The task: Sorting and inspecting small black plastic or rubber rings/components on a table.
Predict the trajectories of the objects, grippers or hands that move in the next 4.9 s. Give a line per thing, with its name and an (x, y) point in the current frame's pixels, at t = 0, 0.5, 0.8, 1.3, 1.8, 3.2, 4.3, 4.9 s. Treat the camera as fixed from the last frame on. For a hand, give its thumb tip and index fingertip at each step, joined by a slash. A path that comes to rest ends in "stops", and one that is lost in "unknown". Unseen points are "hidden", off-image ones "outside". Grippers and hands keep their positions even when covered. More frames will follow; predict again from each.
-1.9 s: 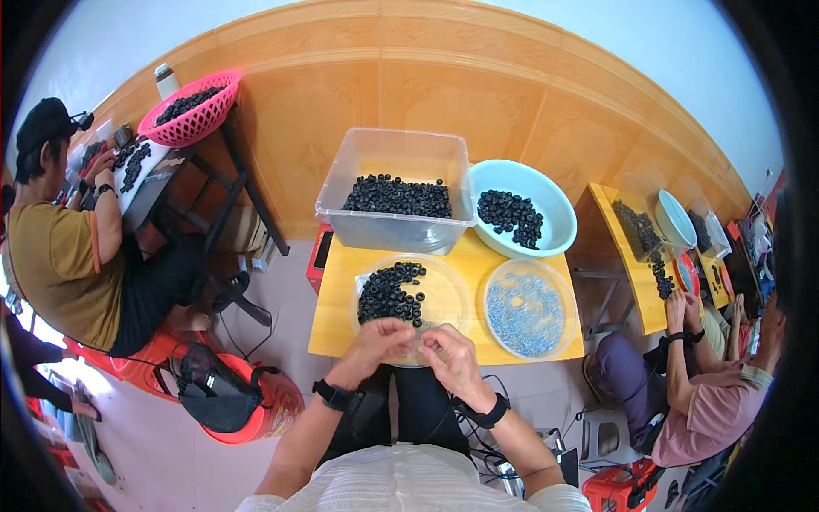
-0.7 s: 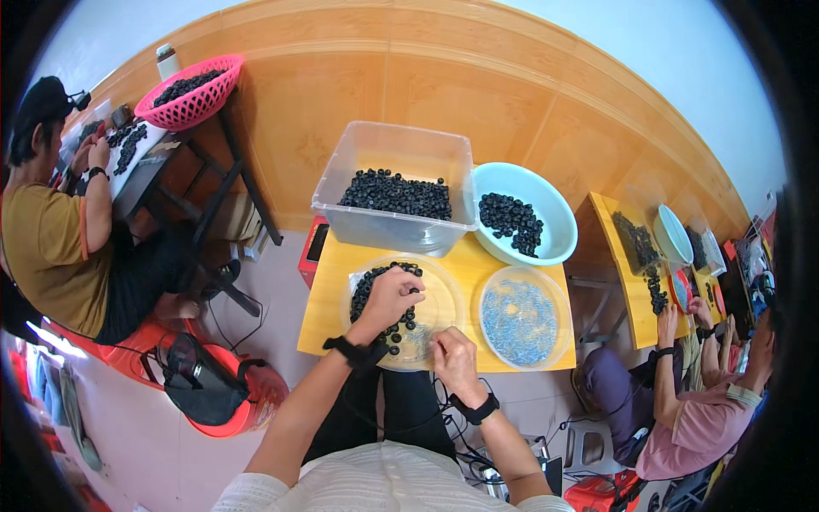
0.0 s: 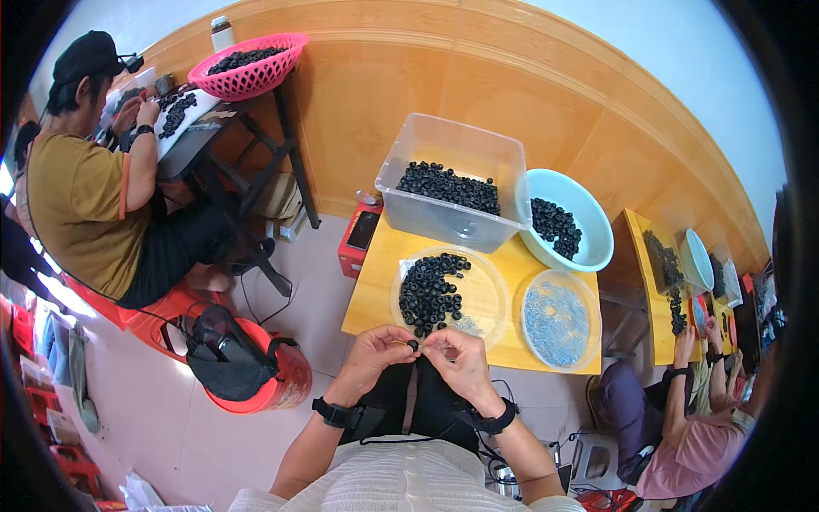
small black ring: (413, 344) (420, 348) (408, 346) (399, 349) (275, 345) (435, 342) (446, 353) (441, 342)
small black ring: hidden hidden hidden hidden (427, 309) (452, 344) (450, 352) (445, 342)
left hand: (408, 349)/(411, 338) (416, 353)/(417, 342) (403, 349)/(404, 340) (391, 352)/(393, 343) (275, 354)/(260, 331) (431, 349)/(436, 333) (444, 359)/(446, 348) (440, 346)/(439, 338)
right hand: (428, 348)/(427, 344) (431, 356)/(429, 351) (473, 289)/(470, 284) (468, 276)/(466, 272) (433, 309)/(427, 304) (461, 349)/(456, 337) (458, 351)/(457, 346) (443, 353)/(449, 340)

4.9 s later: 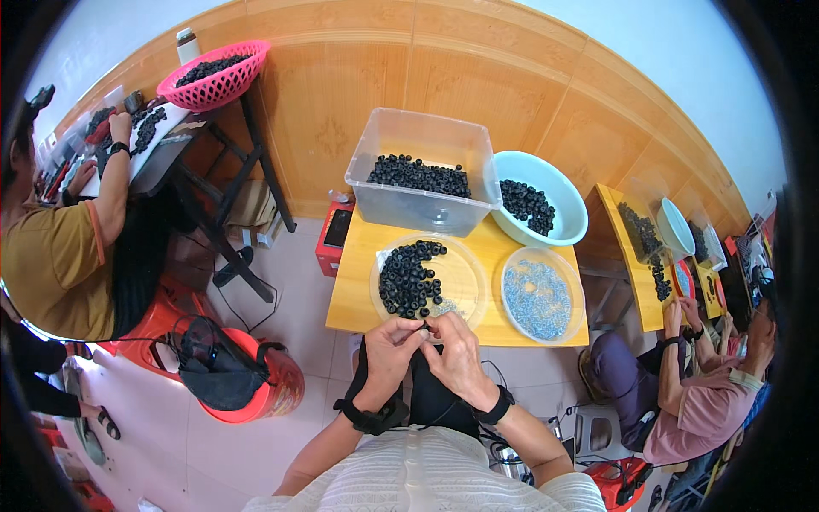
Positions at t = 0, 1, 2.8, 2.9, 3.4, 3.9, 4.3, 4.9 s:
left hand: (423, 332)/(421, 325) (424, 339)/(425, 350) (370, 341)/(382, 329) (373, 344)/(385, 331) (379, 332)/(402, 314) (376, 339)/(383, 325) (383, 311)/(391, 305) (403, 313)/(408, 310)
right hand: (427, 339)/(431, 325) (433, 346)/(438, 340) (423, 408)/(419, 409) (423, 408)/(418, 409) (435, 414)/(432, 414) (468, 416)/(464, 412) (506, 364)/(501, 357) (468, 304)/(466, 299)

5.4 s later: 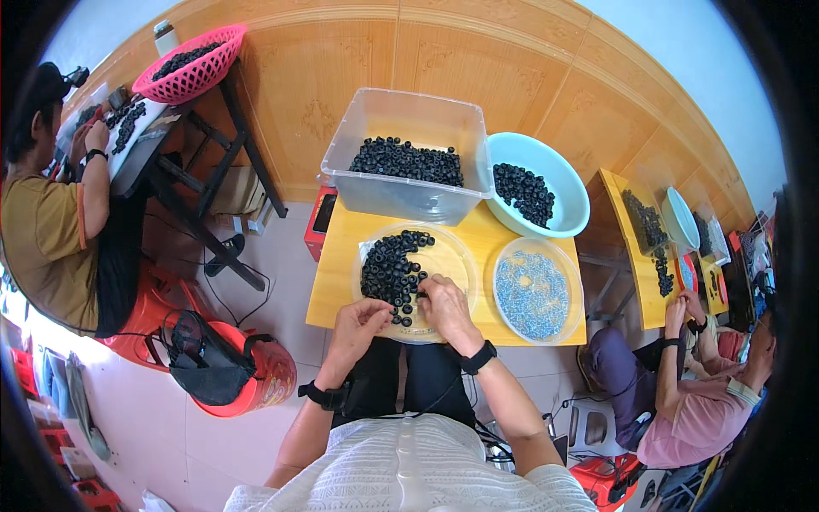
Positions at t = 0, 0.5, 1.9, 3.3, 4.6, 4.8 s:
small black ring: hidden hidden (388, 317) (417, 289) (431, 312) (431, 309)
thin metal pin: hidden hidden hidden (438, 290) (444, 307) (441, 308)
left hand: (386, 312)/(391, 308) (389, 313)/(394, 310) (384, 320)/(387, 313) (423, 291)/(423, 285) (425, 313)/(435, 303) (431, 319)/(439, 305)
right hand: (427, 299)/(424, 290) (429, 298)/(429, 285) (464, 294)/(465, 287) (443, 291)/(440, 287) (455, 312)/(454, 307) (453, 314)/(449, 309)

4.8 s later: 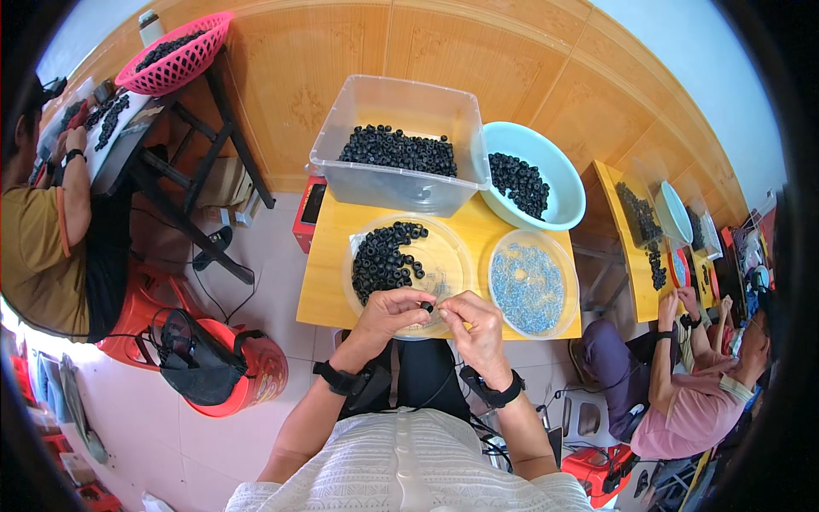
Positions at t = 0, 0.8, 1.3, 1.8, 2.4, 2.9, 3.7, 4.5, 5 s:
small black ring: (426, 306) (422, 334) (392, 318) (383, 314) (380, 315) (374, 317) (401, 320) (404, 320) (412, 320)
thin metal pin: (436, 305) (428, 333) hidden hidden hidden hidden hidden hidden hidden
left hand: (425, 316)/(434, 301) (420, 342)/(420, 329) (390, 325)/(391, 314) (382, 320)/(382, 308) (378, 322)/(379, 310) (373, 323)/(373, 312) (399, 326)/(399, 313) (404, 328)/(402, 314) (410, 326)/(409, 314)
right hand: (448, 311)/(444, 306) (432, 335)/(432, 331) (423, 240)/(413, 228) (450, 242)/(443, 232) (426, 229)/(425, 223) (433, 230)/(436, 217) (417, 322)/(410, 312) (421, 323)/(413, 315) (429, 319)/(422, 315)

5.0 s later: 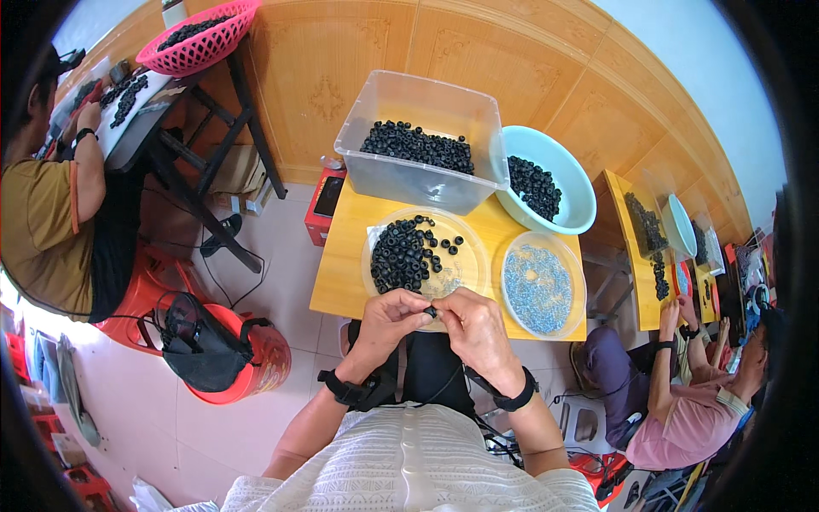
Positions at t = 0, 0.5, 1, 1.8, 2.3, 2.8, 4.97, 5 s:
small black ring: (430, 311) (428, 306) (432, 310) (425, 303) (437, 305) (449, 304) hidden hidden
small black ring: (434, 312) (433, 307) (436, 310) (428, 306) (439, 307) (453, 303) hidden hidden
right hand: (447, 311)/(440, 306) (449, 307)/(442, 302) (446, 310)/(442, 303) (428, 316)/(435, 301) (444, 312)/(449, 308) (454, 311)/(456, 300) (462, 265)/(457, 262) (463, 265)/(458, 262)

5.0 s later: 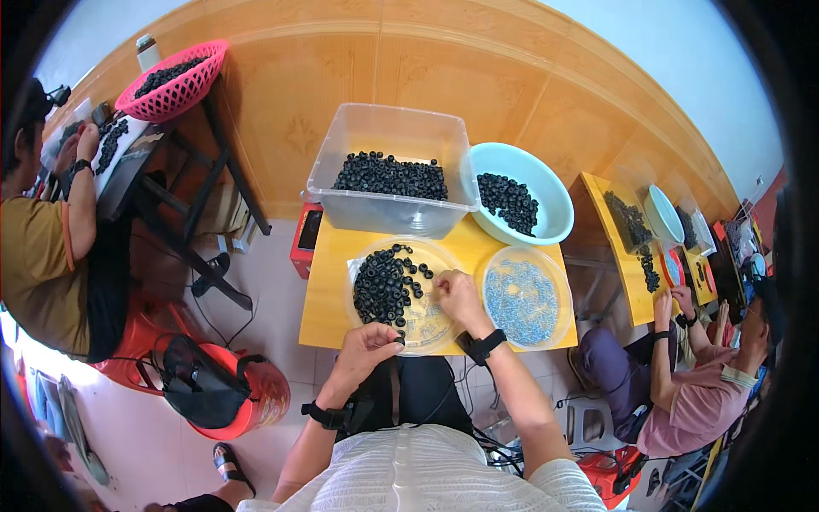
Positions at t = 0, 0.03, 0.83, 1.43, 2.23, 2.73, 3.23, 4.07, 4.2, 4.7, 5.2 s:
small black ring: (399, 339) (398, 339) (396, 336) (398, 333) (408, 345) (411, 344) (404, 336) (415, 355) (409, 347) (391, 340) (388, 335)
left hand: (401, 347)/(398, 339) (400, 347)/(397, 339) (397, 343)/(393, 335) (395, 341)/(393, 332) (403, 340)/(411, 338) (405, 339)/(412, 340) (398, 333)/(406, 327) (412, 359)/(414, 346) (407, 353)/(408, 343) (387, 343)/(386, 333) (384, 338)/(385, 329)
right hand: (444, 287)/(439, 285) (444, 287)/(439, 285) (441, 292)/(441, 291) (445, 285)/(444, 280) (414, 342)/(410, 337) (419, 348)/(420, 339) (421, 346)/(423, 341) (421, 354)/(423, 348) (418, 338)/(420, 336) (413, 261)/(406, 255) (423, 289)/(416, 287)

